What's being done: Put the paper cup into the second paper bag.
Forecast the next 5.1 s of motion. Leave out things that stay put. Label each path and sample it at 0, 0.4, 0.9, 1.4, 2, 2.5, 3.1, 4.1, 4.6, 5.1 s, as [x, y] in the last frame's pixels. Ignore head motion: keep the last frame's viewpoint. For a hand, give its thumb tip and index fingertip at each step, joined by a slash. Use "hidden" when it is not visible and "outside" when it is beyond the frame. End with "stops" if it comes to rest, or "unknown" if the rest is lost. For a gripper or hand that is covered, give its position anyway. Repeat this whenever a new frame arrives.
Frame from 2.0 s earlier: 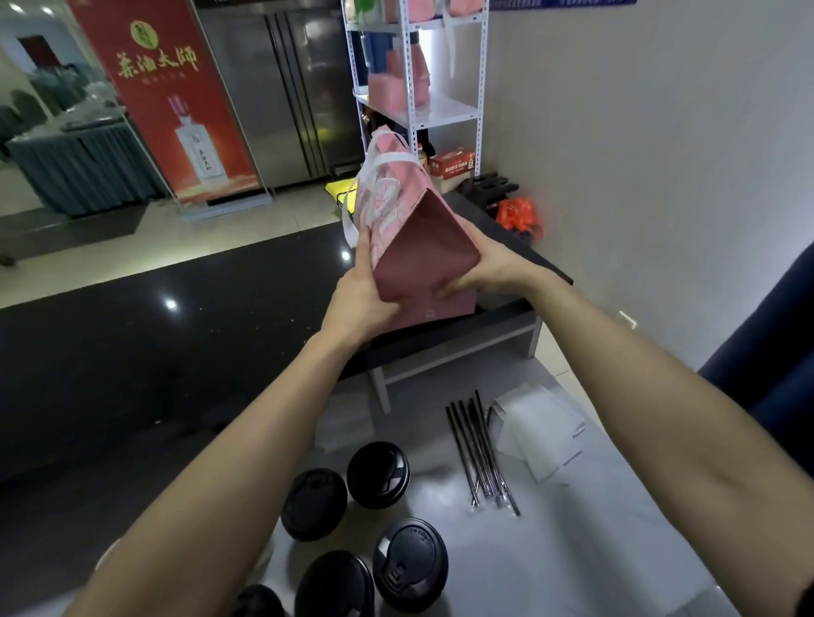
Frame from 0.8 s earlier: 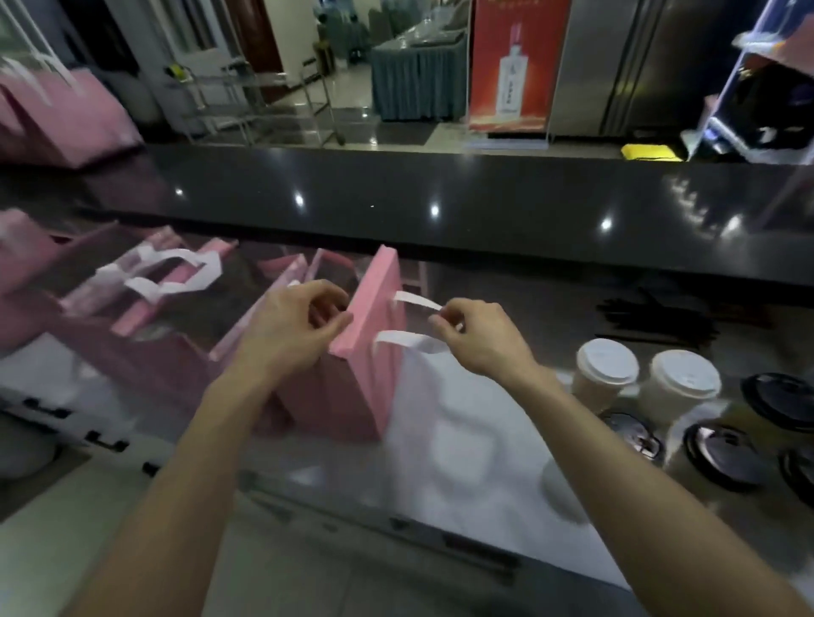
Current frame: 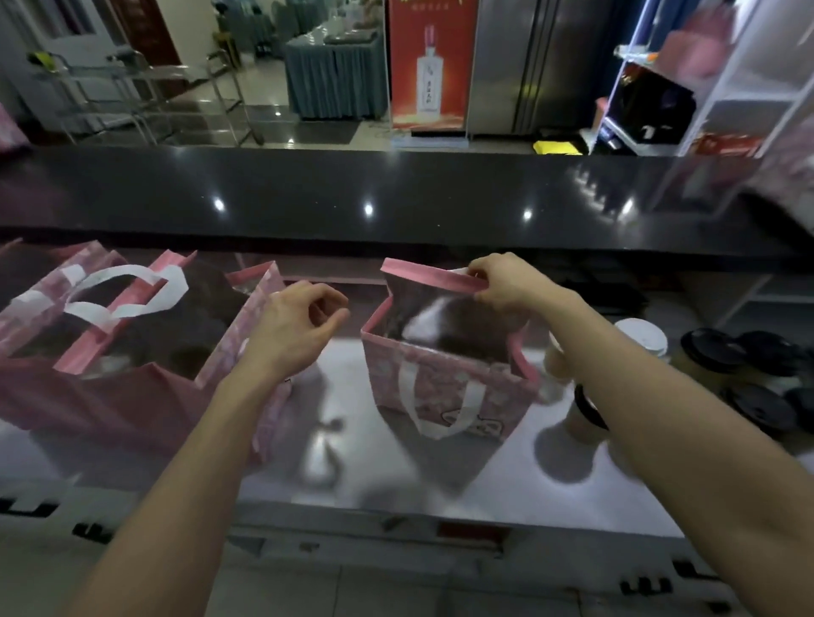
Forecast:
pink paper bag with white handles: [448, 356] [451, 360] [442, 363] [439, 368] [452, 372] [457, 381] [441, 378] [413, 368] [433, 376] [438, 374]
brown paper cup with white lid: [557, 359] [557, 359] [566, 352] [523, 217] [424, 324] [410, 375] [395, 342] stops
brown paper cup with black lid: [586, 415] [586, 415] [586, 415] [586, 415] [586, 415] hidden hidden [546, 251] [437, 313] [439, 354]
left hand: [344, 311]/[344, 304] [397, 327]/[397, 316] [417, 319]/[412, 300] [416, 338]/[397, 279] [388, 360]/[383, 266] [380, 374]/[381, 270] [363, 327]/[367, 282] [401, 320]/[405, 303] [404, 361]/[404, 247] [403, 364]/[399, 247]
right hand: [476, 302]/[466, 290] [499, 265]/[487, 254] [559, 356]/[564, 317] [536, 213]/[550, 169] [424, 333]/[414, 290] [427, 385]/[392, 347] [406, 321]/[399, 304] [536, 246]/[563, 202] [432, 331]/[428, 286] [448, 354]/[421, 313]

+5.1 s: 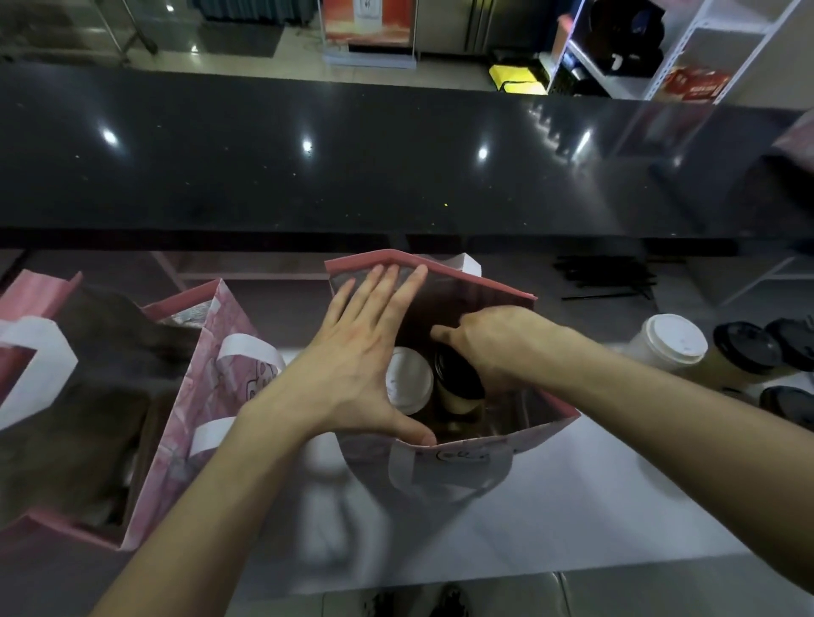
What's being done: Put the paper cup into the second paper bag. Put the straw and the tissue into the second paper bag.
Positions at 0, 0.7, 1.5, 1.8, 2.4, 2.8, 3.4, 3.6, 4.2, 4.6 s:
pink paper bag with white handles: [439, 382] [439, 385] [406, 370] [406, 370] [406, 370] [406, 370] [406, 370] hidden hidden hidden
left hand: [444, 441]/[419, 261] [432, 394]/[435, 286] [796, 414]/[776, 361] outside outside outside outside outside outside outside
right hand: [472, 384]/[430, 326] [453, 392]/[438, 330] outside outside outside outside outside outside outside outside

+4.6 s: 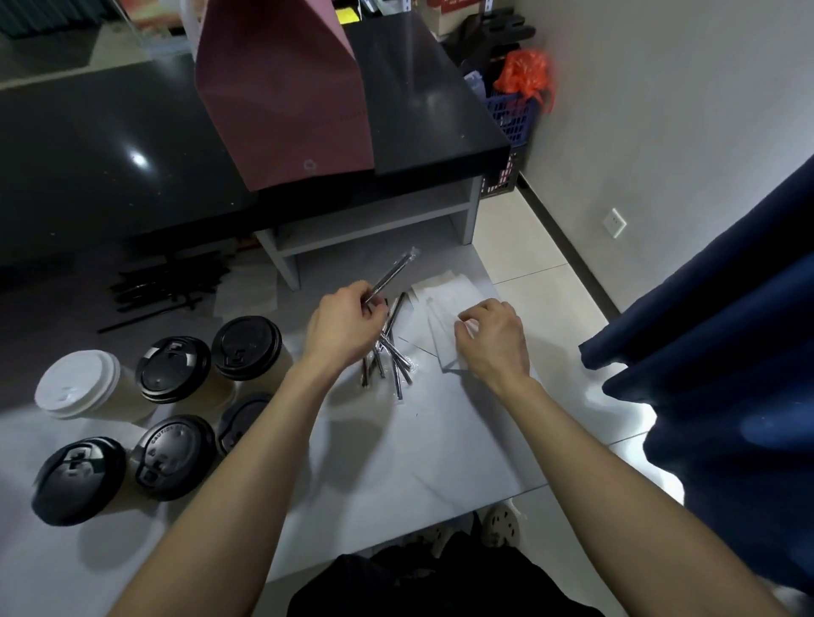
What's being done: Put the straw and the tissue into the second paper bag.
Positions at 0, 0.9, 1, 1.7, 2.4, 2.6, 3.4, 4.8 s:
wrapped black straws: [387, 279] [420, 259] [417, 257] [398, 252] [368, 268] [378, 268] [343, 241] outside
white tissue: [454, 315] [458, 296] [454, 296] [437, 296] [394, 310] [402, 311] [402, 293] outside
left hand: [378, 305]/[379, 307] [445, 289]/[434, 267] [442, 284]/[435, 255] [419, 277]/[410, 275] [379, 291]/[375, 290] [389, 290]/[386, 289] [352, 256]/[351, 266] outside
right hand: [465, 321]/[464, 321] [475, 282]/[473, 297] [472, 279]/[467, 298] [451, 278]/[444, 292] [479, 302]/[485, 301] [485, 306]/[481, 304] [421, 288]/[423, 281] outside

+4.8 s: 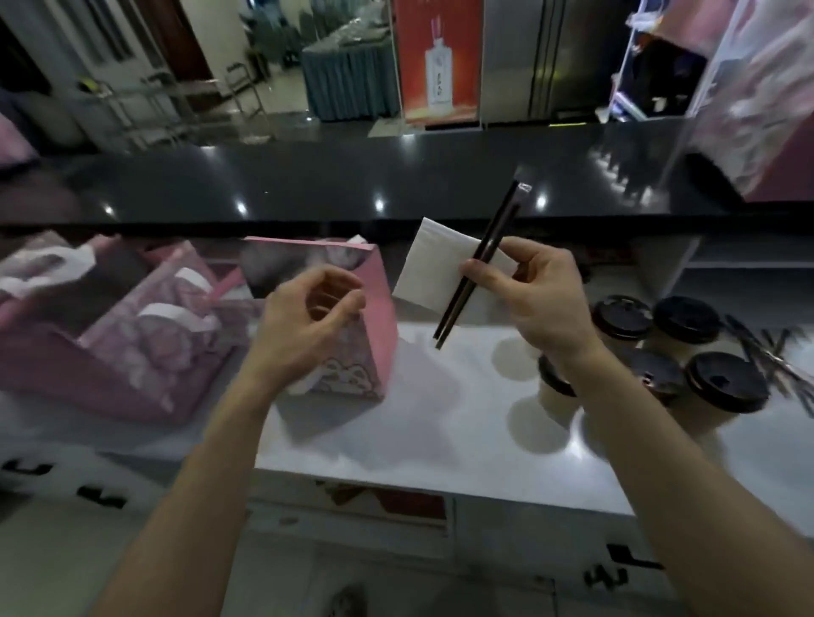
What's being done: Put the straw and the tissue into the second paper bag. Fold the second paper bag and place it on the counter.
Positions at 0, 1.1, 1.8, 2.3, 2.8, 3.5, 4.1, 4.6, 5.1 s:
pink paper bag with white handles: [324, 318] [286, 304] [276, 306] [297, 313] [306, 320] stops
wrapped black straws: [481, 261] [294, 274] hidden hidden hidden hidden hidden hidden hidden
left hand: [363, 297]/[362, 288] [254, 311]/[254, 245] [235, 298]/[230, 258] [242, 314]/[261, 279] [260, 291]/[250, 264] [260, 285]/[247, 266] [277, 285]/[277, 274] [305, 286]/[306, 282] [275, 284]/[279, 279]
right hand: [465, 265]/[467, 260] [315, 273]/[318, 264] [304, 249]/[306, 246] [345, 320]/[365, 294] [356, 298]/[386, 270] [354, 287]/[369, 288] [352, 286]/[354, 282] [314, 284]/[326, 283] [360, 289]/[364, 292]

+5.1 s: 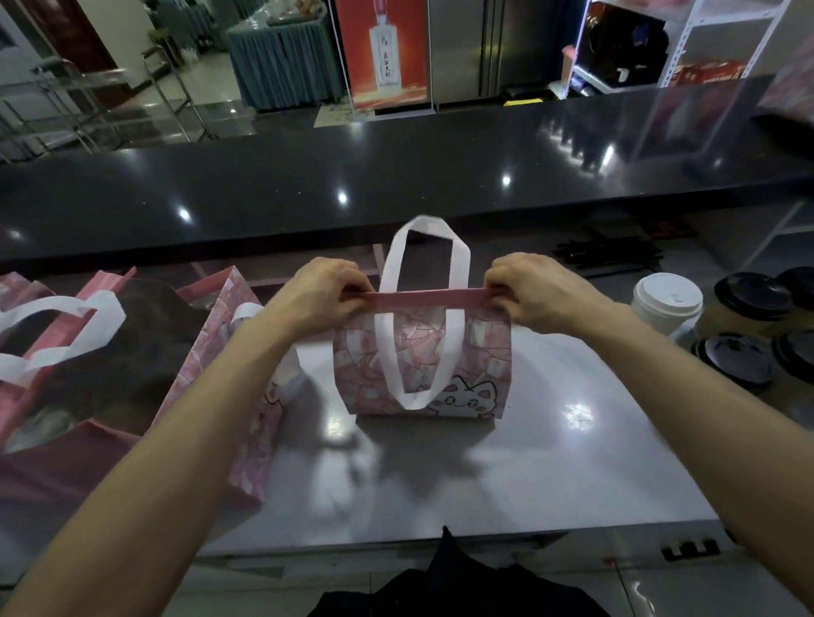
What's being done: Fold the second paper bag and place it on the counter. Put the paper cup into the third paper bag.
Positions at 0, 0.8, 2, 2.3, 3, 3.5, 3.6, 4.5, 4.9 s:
pink paper bag with white handles: [424, 350] [434, 356] [469, 353] [573, 261] [790, 61] [790, 83] stops
left hand: [370, 308]/[372, 301] [348, 278]/[374, 277] [477, 491]/[424, 353] [580, 402]/[525, 247] outside/[760, 60] outside/[757, 60] outside/[770, 57] [678, 235]/[645, 196] [475, 336]/[444, 300]
right hand: [487, 302]/[495, 305] [501, 338]/[520, 339] [490, 468]/[524, 366] [598, 397]/[659, 273] outside outside outside [748, 248]/[723, 218] [540, 323]/[520, 287]

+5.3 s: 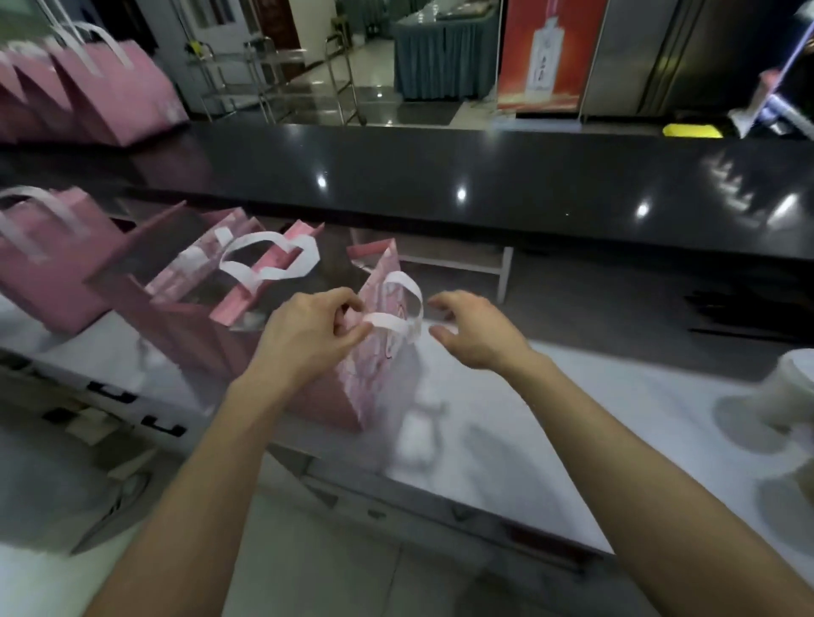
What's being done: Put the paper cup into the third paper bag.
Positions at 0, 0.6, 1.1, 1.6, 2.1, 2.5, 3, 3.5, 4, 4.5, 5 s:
pink paper bag with white handles: [324, 331] [348, 335] [513, 359] [616, 376] [646, 380] [656, 378] [665, 380] [695, 349] [689, 345] [690, 361] [708, 376]
white paper cup with white lid: [786, 388] [786, 388] [786, 388] [786, 388] [790, 358] outside outside [699, 331] [615, 363] [616, 355] [616, 355]
left hand: [370, 325]/[360, 315] [293, 328]/[288, 314] [456, 314]/[454, 305] [604, 291]/[592, 297] [615, 289]/[641, 273] [655, 308]/[647, 279] [657, 319]/[643, 264] [666, 378]/[661, 249] [660, 378]/[653, 246] [654, 302]/[645, 271] outside
right hand: [430, 327]/[430, 305] [411, 267]/[412, 272] [626, 341]/[628, 347] outside [773, 376]/[797, 337] outside outside [708, 351]/[699, 295] [630, 380]/[598, 331] [657, 340]/[649, 319] outside

